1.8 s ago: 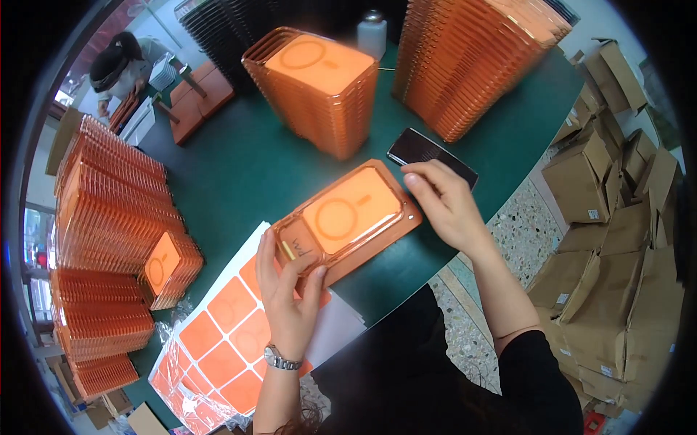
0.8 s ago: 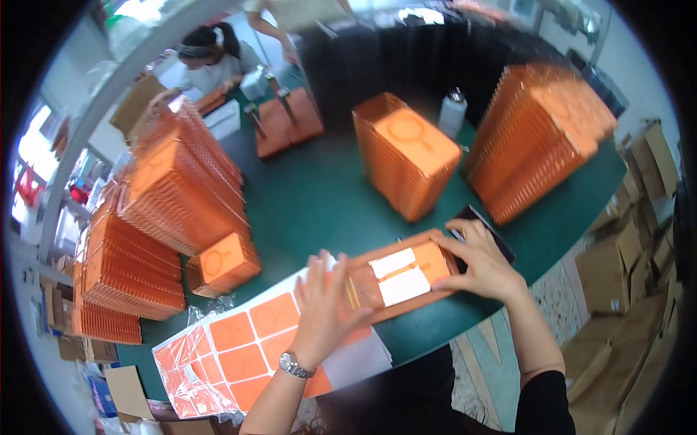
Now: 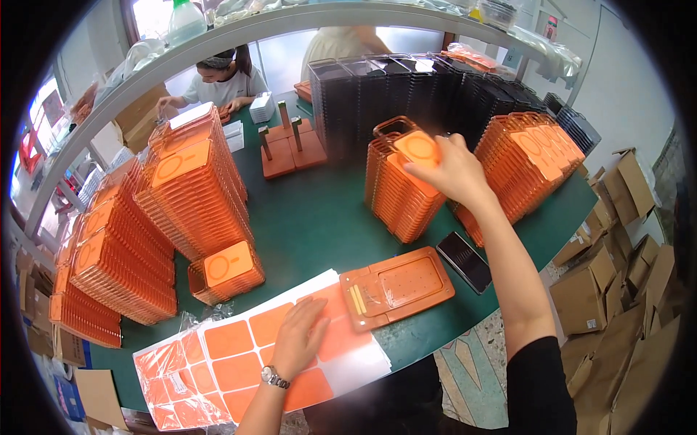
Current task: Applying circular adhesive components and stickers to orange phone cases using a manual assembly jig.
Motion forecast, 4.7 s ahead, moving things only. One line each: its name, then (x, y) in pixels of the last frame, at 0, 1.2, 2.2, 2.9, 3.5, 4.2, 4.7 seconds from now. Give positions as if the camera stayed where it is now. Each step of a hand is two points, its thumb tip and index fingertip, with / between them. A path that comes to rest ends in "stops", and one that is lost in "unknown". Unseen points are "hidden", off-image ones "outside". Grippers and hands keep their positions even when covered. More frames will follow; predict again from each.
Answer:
orange phone case with ring: (409, 144) (407, 161) stops
orange phone case with ring: (222, 268) (222, 268) (222, 268) (253, 275) (389, 285) stops
orange adhesive sticker: (308, 388) (289, 395) (406, 281) (400, 282) hidden hidden hidden
left hand: (328, 323)/(324, 300) (273, 314)/(287, 300) (195, 301)/(191, 291) (231, 313)/(236, 313) (361, 320)/(356, 298) (358, 319)/(320, 274) (363, 320)/(340, 266)
right hand: (408, 163)/(440, 137) (301, 384)/(299, 378) (426, 298)/(425, 293) (403, 290)/(411, 293) (432, 254)/(429, 256) (432, 268)/(449, 238) (422, 302)/(420, 259)

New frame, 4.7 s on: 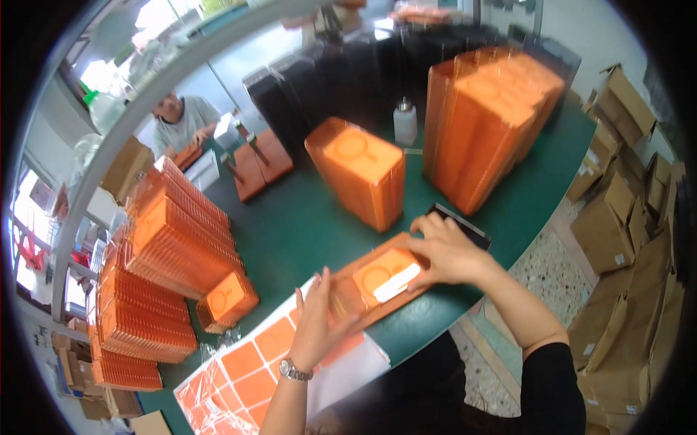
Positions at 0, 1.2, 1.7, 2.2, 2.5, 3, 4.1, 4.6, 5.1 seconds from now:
orange phone case with ring: (377, 279) (415, 220) (396, 156) (341, 138) (354, 145) stops
orange adhesive sticker: (344, 346) (344, 346) (344, 346) (344, 346) (344, 346) (321, 363) (395, 278) (387, 273) (381, 275)
left hand: (356, 319)/(320, 271) (264, 317)/(257, 298) (269, 315)/(274, 303) (276, 315)/(283, 308) (275, 307)/(285, 300) (305, 352)/(301, 331) (211, 315)/(200, 304) (219, 320)/(211, 309) (209, 325)/(206, 323)
right hand: (413, 290)/(403, 244) (518, 275)/(363, 250) (442, 235)/(393, 157) (356, 172)/(382, 135) (361, 160)/(377, 96) (324, 355)/(320, 347) (417, 296)/(408, 290) (401, 296)/(399, 290) (390, 296)/(396, 292)

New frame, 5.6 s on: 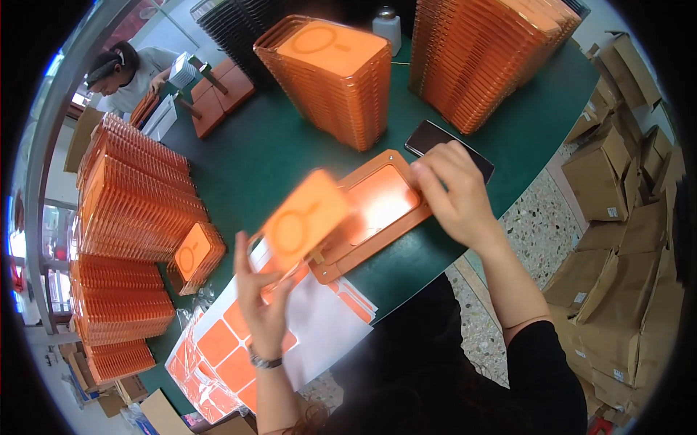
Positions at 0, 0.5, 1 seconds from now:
orange phone case with ring: (296, 226) (364, 210) (365, 213)
left hand: (287, 277)/(280, 276) (349, 261)/(299, 210) (336, 260)/(277, 214)
right hand: (419, 167)/(421, 172) (396, 164)/(401, 171) (411, 222)/(392, 153)

